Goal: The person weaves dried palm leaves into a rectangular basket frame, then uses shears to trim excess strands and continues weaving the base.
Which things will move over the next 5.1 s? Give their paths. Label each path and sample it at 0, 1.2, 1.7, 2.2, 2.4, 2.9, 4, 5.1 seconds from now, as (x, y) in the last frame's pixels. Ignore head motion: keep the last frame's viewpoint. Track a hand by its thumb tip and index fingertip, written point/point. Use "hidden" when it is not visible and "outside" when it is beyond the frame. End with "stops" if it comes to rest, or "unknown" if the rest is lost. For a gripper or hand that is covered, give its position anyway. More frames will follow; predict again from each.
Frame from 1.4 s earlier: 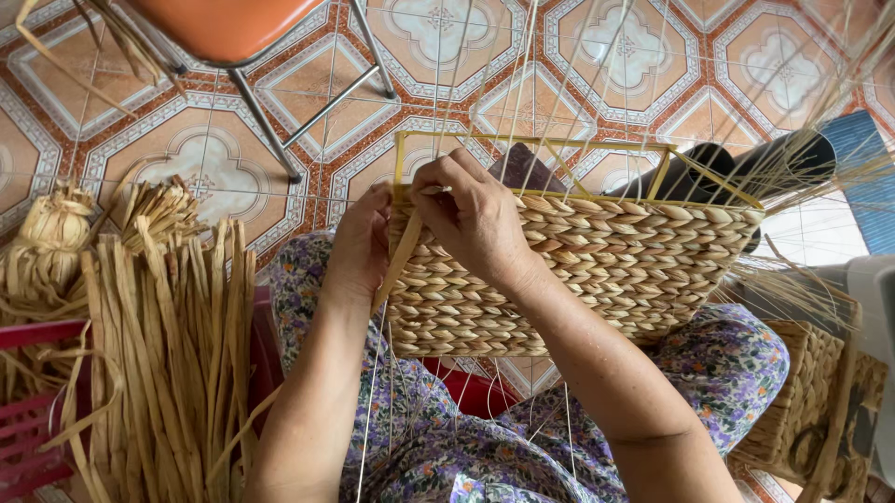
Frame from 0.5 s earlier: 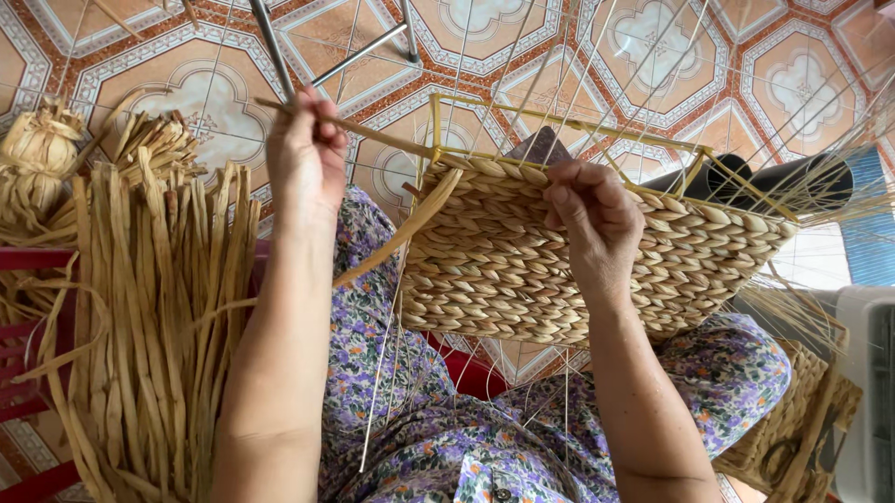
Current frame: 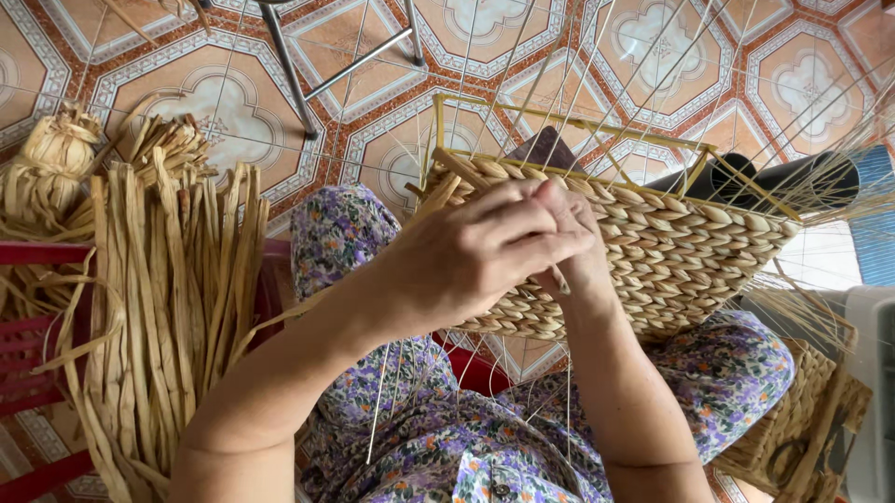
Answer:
woven basket with yellow wire frame: (594, 245) (542, 239) (554, 237) (545, 248) (515, 264) (510, 273) (527, 258) (555, 233)
short dried palm strand: (468, 175) (486, 191) (437, 129) (455, 141) (462, 148) (470, 147) (447, 149) (429, 167)
left hand: (570, 250)/(600, 238) (468, 168)/(463, 137) (414, 128)/(430, 120) (436, 133)/(446, 115) (447, 133)/(459, 114) (453, 134)/(462, 116) (443, 138)/(457, 123) (426, 148)/(433, 137)
right hand: (537, 204)/(511, 193) (534, 270)/(508, 243) (472, 168)/(482, 153) (451, 159)/(462, 148) (481, 161)/(488, 162) (484, 179)/(500, 177) (449, 169)/(460, 168) (440, 93)/(439, 81)

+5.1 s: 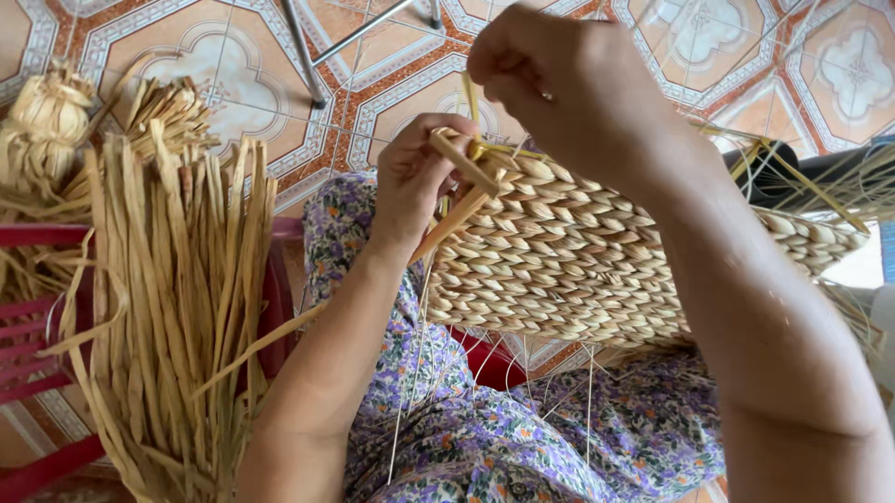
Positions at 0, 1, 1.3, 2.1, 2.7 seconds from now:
long dried palm strand: (287, 330) (287, 330) (287, 330) (287, 330) (440, 182)
short dried palm strand: (464, 162) (468, 184) (457, 160) (473, 153) hidden
left hand: (463, 141)/(471, 130) (480, 172)/(463, 144) (448, 156)/(455, 149) (482, 181)/(468, 148) (462, 133)/(467, 125)
right hand: (491, 86)/(489, 71) (498, 162)/(490, 167) (514, 141)/(514, 146) (542, 150)/(542, 142) (537, 151)/(529, 147)

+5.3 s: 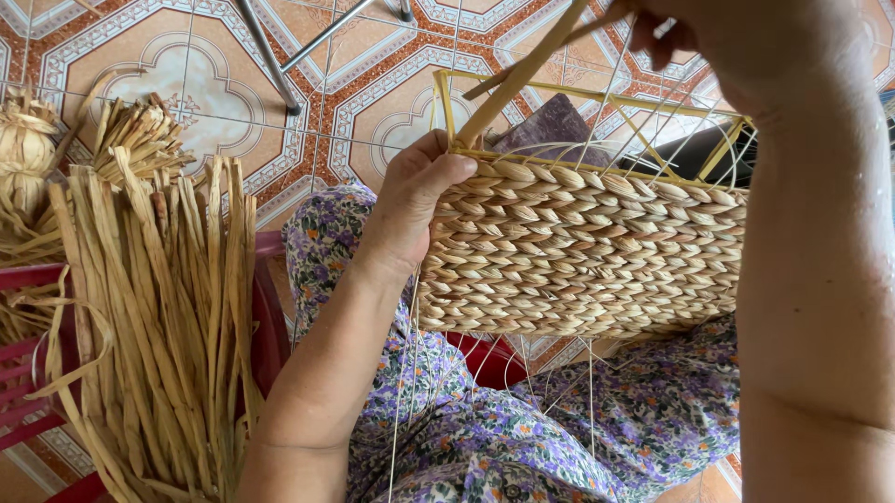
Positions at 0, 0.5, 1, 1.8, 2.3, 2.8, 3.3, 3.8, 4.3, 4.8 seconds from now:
long dried palm strand: (538, 56) (537, 49) (500, 51) (498, 56) (491, 62) (443, 194) (245, 281) (333, 294) outside (472, 57)
left hand: (470, 162)/(477, 149) (469, 162)/(482, 154) (470, 167)/(478, 154) (473, 172)/(457, 157) (471, 175)/(453, 168) (402, 239)/(394, 235) (158, 281)/(94, 219) (430, 198)/(434, 183) outside/(381, 13) (474, 135)/(475, 115)
right hand: outside/(632, 3) (591, 87)/(573, 63) (524, 38)/(514, 50) (485, 103)/(473, 97) (476, 147)/(462, 119) (485, 83)/(481, 89) (484, 107)/(465, 103) (474, 148)/(458, 134) (460, 161)/(442, 129) (498, 55)/(496, 21)

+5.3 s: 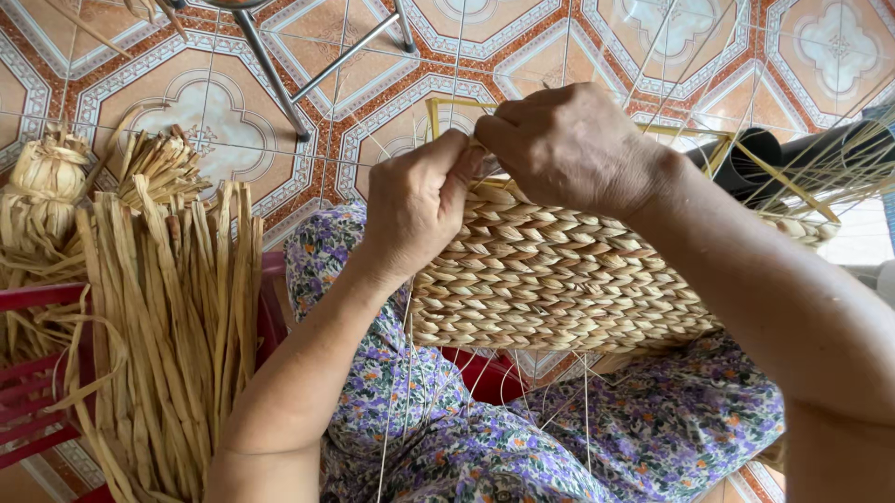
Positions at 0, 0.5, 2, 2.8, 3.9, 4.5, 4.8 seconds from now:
metal shears: hidden hidden (838, 452) (838, 452) (838, 452) (834, 452) (809, 437)
long dried palm strand: (478, 151) (388, 107) (341, 139) stops
left hand: (474, 150)/(465, 167) (404, 135)/(421, 117) (419, 161)/(406, 203) (428, 165)/(428, 152) (320, 236)/(318, 233) (344, 261)/(341, 241) (414, 272)/(414, 259)

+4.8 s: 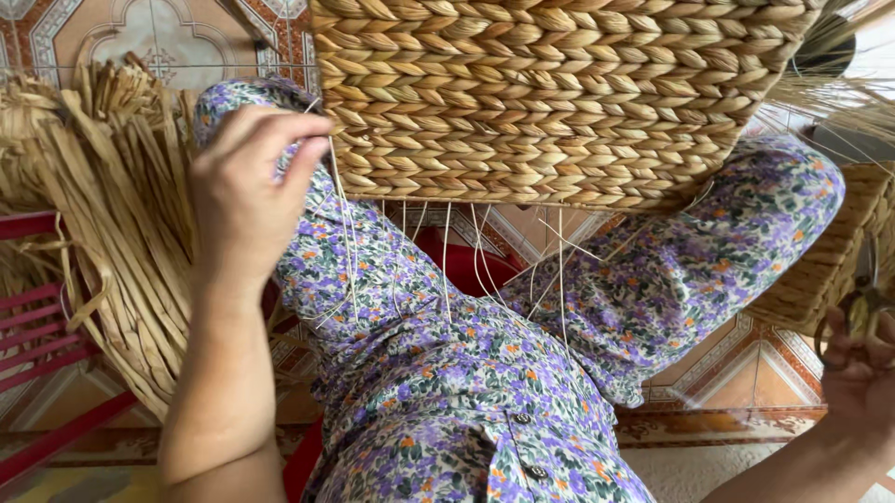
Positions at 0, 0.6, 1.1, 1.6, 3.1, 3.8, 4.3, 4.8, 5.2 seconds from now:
woven basket with yellow wire frame: (545, 98) (545, 98) (545, 98) (545, 98) outside (489, 80) (499, 83) (505, 81) (499, 96)
metal shears: (861, 300) (536, 214) (406, 165) (414, 178) outside outside (742, 146) (661, 122) (682, 48)
left hand: (323, 148)/(315, 130) (339, 139)/(325, 133) (347, 142)/(338, 134) (341, 113)/(330, 112) outside (453, 229)/(477, 221) (337, 153)/(317, 129) (329, 89)/(336, 39) (522, 93)/outside
right hand: (870, 334)/(863, 335) (555, 252)/(570, 193) (454, 212)/(429, 142) (452, 228)/(430, 155) (768, 215)/(775, 178) (783, 220)/(791, 185) (686, 175)/(695, 149) (622, 187)/(619, 143) (641, 155)/(658, 121)

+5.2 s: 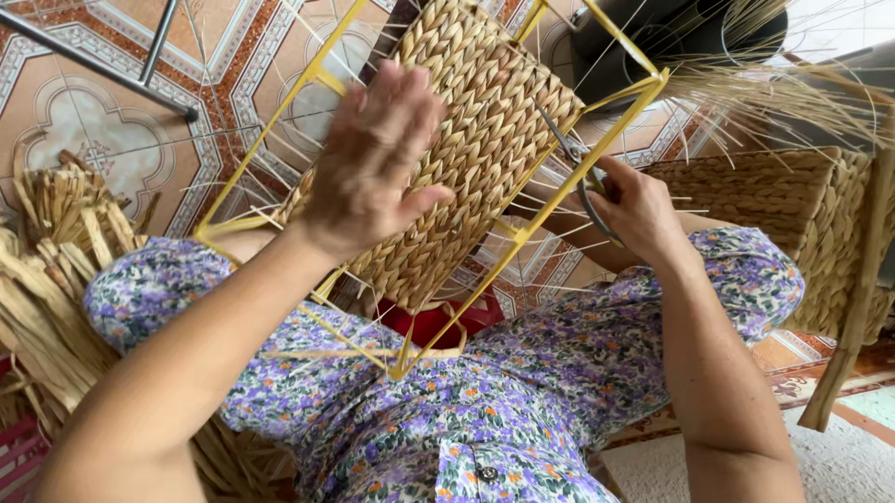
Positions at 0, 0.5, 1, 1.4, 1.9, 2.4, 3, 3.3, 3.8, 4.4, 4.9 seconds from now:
metal shears: (576, 156) (578, 160) (564, 149) (551, 145) (536, 144) (535, 150) (542, 155) (526, 153) (606, 153) (573, 189) (565, 193)
left hand: (445, 190)/(419, 101) (478, 158)/(454, 90) (513, 95)/(499, 93) (501, 97)/(495, 96) (507, 105)/(503, 100) (499, 73)/(494, 71) (490, 119)/(486, 116) (488, 123)/(487, 119) (489, 107)/(493, 94) (525, 150)/(522, 152) (536, 141)/(530, 142)
right hand: (584, 196)/(595, 158) (584, 200)/(594, 158) (568, 198)/(577, 144) (560, 189)/(566, 143) (547, 190)/(547, 137) (548, 190)/(551, 142) (551, 200)/(555, 148) (541, 195)/(535, 143) (606, 200)/(620, 153) (587, 231)/(592, 185) (577, 233)/(577, 192)

